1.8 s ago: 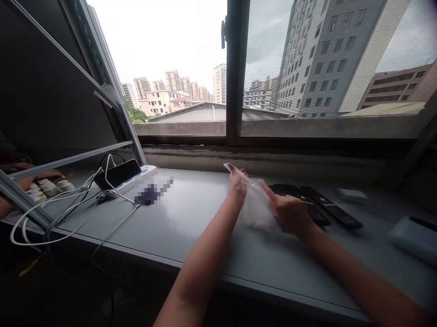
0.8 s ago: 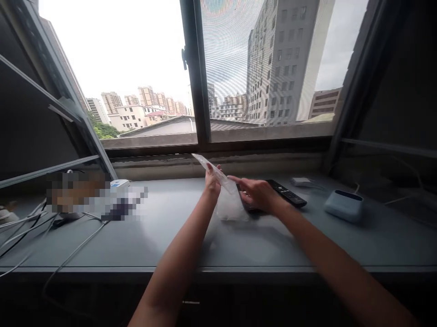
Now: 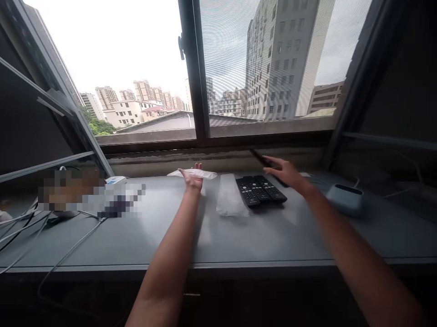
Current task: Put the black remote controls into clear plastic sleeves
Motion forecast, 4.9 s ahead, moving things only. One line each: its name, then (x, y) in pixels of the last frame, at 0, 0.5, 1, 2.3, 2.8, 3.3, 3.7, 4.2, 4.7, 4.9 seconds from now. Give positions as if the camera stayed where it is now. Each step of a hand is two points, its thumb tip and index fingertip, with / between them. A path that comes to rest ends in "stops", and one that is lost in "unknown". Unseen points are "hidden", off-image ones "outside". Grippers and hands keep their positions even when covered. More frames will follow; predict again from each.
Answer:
black remote control: (268, 168) (236, 185) (232, 181) (237, 182) (226, 176) (192, 187) (190, 186) (186, 190) stops
clear plastic sleeve: (193, 174) (199, 170) (213, 162) (234, 179) (224, 175) (188, 190) (187, 189) (183, 194) stops
clear plastic sleeve: (230, 195) (230, 195) (230, 195) (230, 195) (230, 195) (230, 195) (232, 196) (234, 174) (228, 176) (230, 178)
left hand: (178, 168)/(190, 165) (189, 163)/(200, 163) (212, 161)/(222, 163) (228, 169)/(240, 170) (216, 166)/(229, 165) (189, 180)/(191, 180) (184, 184)/(183, 177) (251, 177)/(245, 186) (237, 178)/(237, 181) (241, 181)/(240, 183)
right hand: (264, 169)/(262, 157) (240, 193)/(233, 183) (235, 196)/(234, 167) (240, 185)/(235, 181) (231, 196)/(230, 172) (230, 214)/(227, 210) (232, 209)/(233, 210) (242, 175)/(242, 179) (241, 178)/(241, 182) (243, 180)/(241, 178)

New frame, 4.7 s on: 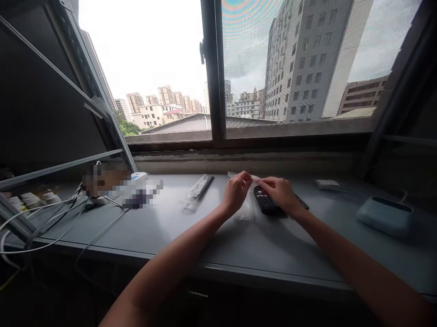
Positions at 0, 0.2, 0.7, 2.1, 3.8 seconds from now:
black remote control: (300, 202) (300, 202) (300, 202) (300, 202) (243, 184)
clear plastic sleeve: (244, 178) (246, 180) (249, 179) (240, 176) (211, 170)
left hand: (253, 180)/(253, 184) (257, 185)/(255, 186) (258, 194)/(264, 190) (231, 168)/(241, 170) (200, 168)/(213, 161)
right hand: (257, 181)/(256, 185) (259, 183)/(257, 181) (262, 186)/(255, 187) (258, 192)/(242, 180) (255, 195)/(248, 184)

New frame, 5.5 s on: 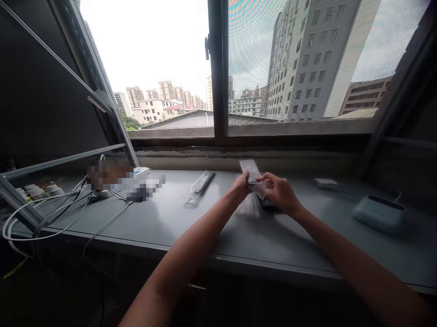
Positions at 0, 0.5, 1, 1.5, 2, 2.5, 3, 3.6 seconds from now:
black remote control: (253, 180) (243, 171) (231, 177) (220, 183) (214, 185) stops
clear plastic sleeve: (252, 176) (242, 167) (230, 178) (218, 188) (212, 189) stops
clear plastic sleeve: (249, 205) (249, 205) (249, 205) (245, 190) (258, 173) (262, 174) (244, 173) (227, 166)
left hand: (247, 170)/(259, 172) (240, 165)/(242, 167) unknown
right hand: (258, 186)/(255, 181) (255, 192)/(247, 178) (240, 212)/(234, 196) (251, 191)/(250, 192) (266, 179)/(271, 181) (269, 182)/(267, 166) (258, 186)/(255, 174) (259, 191)/(260, 179)

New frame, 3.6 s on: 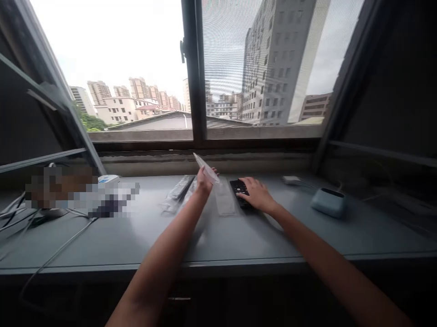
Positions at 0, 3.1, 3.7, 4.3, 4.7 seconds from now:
black remote control: (246, 191) (235, 180) (229, 185) (205, 189) (204, 190)
clear plastic sleeve: (207, 170) (230, 178) (226, 184) (205, 197) (203, 198)
left hand: (205, 166)/(213, 165) (223, 167)/(238, 168) (224, 177)/(232, 175) (207, 185)/(202, 177) unknown
right hand: (238, 192)/(239, 180) (240, 187)/(234, 172) (239, 191)/(231, 186) (229, 210)/(221, 212) (229, 209)/(224, 212)

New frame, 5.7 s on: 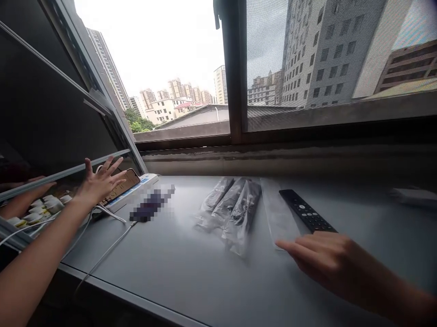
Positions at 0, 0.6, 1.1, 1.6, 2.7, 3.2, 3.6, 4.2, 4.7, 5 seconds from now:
clear plastic sleeve: (279, 214) (279, 214) (279, 214) (279, 214) (278, 195) (302, 168) (291, 176) (278, 178) (267, 176) (239, 175)
left hand: (124, 178)/(132, 174) (125, 178)/(134, 173) (114, 174)/(121, 164) (204, 183)/(207, 164) (196, 182)/(199, 188) (296, 162)/(321, 176) unknown
right hand: (299, 249)/(284, 253) (299, 248)/(282, 251) (303, 233)/(285, 226) (282, 242)/(277, 201) (307, 213)/(303, 213) (322, 197)/(320, 201) (323, 200)/(308, 199) (329, 201)/(306, 196) (309, 207)/(311, 187) (301, 218)/(301, 198)

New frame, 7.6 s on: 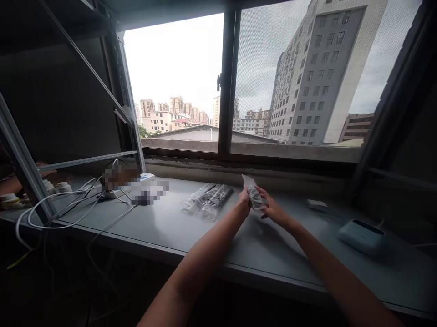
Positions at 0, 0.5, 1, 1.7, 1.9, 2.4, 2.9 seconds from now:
black remote control: (256, 198) (250, 203) (247, 207) (241, 211) stops
clear plastic sleeve: (254, 195) (249, 202) (248, 209) (240, 217) stops
right hand: (257, 207)/(253, 191) (259, 210)/(250, 201) (250, 211)/(247, 212) unknown

